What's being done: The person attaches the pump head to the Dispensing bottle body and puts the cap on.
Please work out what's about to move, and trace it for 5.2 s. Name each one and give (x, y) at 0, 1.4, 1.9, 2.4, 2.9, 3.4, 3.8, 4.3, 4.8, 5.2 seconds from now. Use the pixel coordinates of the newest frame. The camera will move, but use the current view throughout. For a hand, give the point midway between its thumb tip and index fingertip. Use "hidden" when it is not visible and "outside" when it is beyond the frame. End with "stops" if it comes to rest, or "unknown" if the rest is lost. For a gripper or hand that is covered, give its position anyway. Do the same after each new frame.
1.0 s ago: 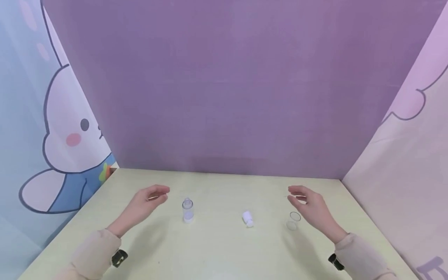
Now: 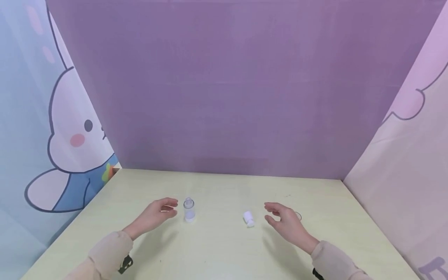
white pump head: (249, 219) (248, 218) (248, 217) (247, 216) (246, 218) (246, 218) (246, 218) (246, 215) (248, 211) (252, 207)
left hand: (176, 207) (185, 215) (188, 216) stops
right hand: (264, 211) (250, 220) (244, 222) (243, 221) (244, 221) (243, 220) (243, 220) (243, 218) (245, 213) (248, 209)

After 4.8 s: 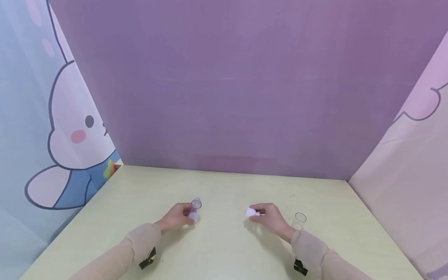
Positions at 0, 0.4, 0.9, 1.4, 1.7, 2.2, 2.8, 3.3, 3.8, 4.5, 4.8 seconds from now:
clear dispensing bottle body: (195, 210) (196, 209) (200, 210) (205, 213) (207, 214) (211, 214) (215, 217) (218, 218) (220, 219) stops
white pump head: (252, 212) (256, 208) (257, 207) (254, 210) (255, 211) (255, 211) (253, 213) (250, 214) (245, 216) stops
left hand: (194, 218) (193, 217) (197, 217) (201, 219) (202, 219) (205, 219) (209, 221) (212, 221) (214, 222) stops
right hand: (249, 214) (252, 210) (253, 208) (251, 211) (251, 212) (251, 213) (249, 214) (246, 216) (241, 218) stops

